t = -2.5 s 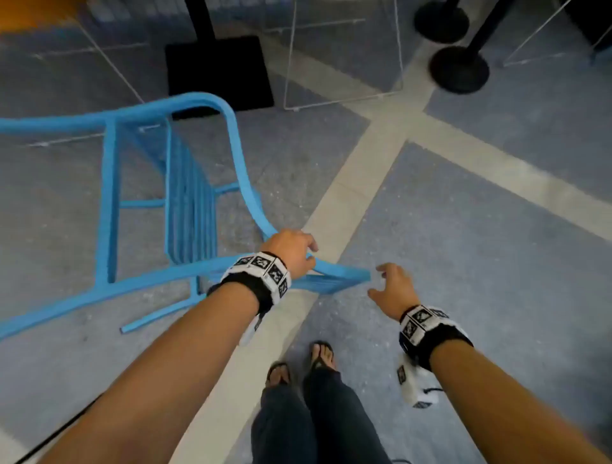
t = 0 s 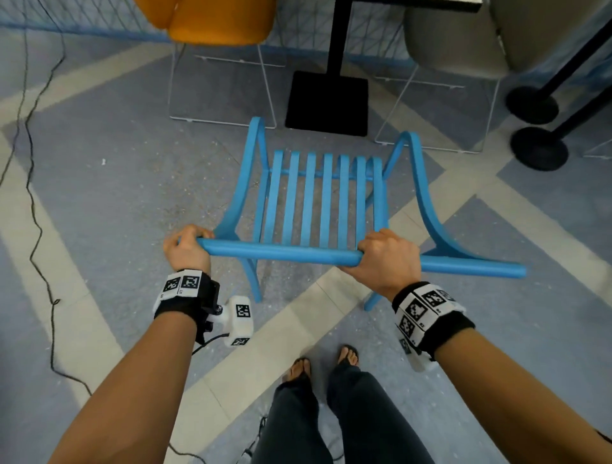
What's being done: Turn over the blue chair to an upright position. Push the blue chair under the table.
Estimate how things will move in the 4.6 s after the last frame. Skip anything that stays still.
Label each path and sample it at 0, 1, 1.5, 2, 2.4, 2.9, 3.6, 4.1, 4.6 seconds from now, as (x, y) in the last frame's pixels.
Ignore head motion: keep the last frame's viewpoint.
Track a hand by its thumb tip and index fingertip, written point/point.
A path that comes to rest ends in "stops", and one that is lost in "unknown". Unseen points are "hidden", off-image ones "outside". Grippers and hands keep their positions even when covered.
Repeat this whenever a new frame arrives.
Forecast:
blue slatted chair: (323, 212) (345, 194) (340, 105) (340, 55) (345, 27) (342, 31) (345, 24) (345, 29) (345, 31)
left hand: (202, 229)/(217, 238) (288, 204)/(279, 218) (293, 114)/(287, 131) (298, 60)/(291, 75) (303, 35)/(297, 49) (304, 38)/(294, 55) (308, 35)/(300, 54) (308, 35)/(300, 53) (311, 37)/(302, 43)
right hand: (340, 273)/(368, 271) (430, 221)/(433, 236) (416, 133)/(419, 149) (408, 80)/(411, 94) (407, 52)/(409, 67) (421, 61)/(424, 76) (424, 53)/(425, 71) (423, 56)/(425, 76) (417, 47)/(422, 59)

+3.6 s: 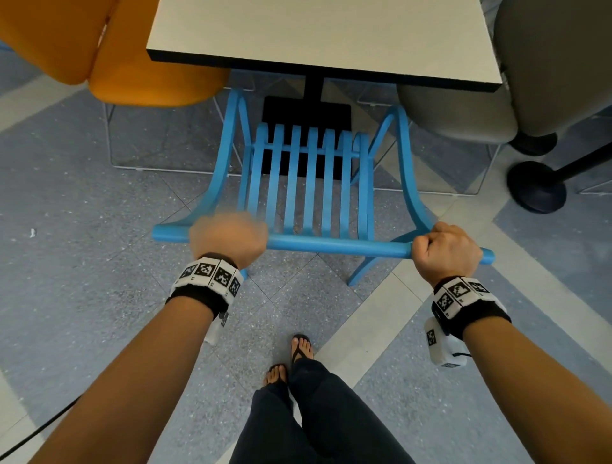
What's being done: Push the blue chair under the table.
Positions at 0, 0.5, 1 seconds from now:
blue slatted chair: (310, 193) (310, 199) (311, 218)
left hand: (255, 219)/(246, 241) (255, 222)/(246, 239) (258, 235)/(248, 231)

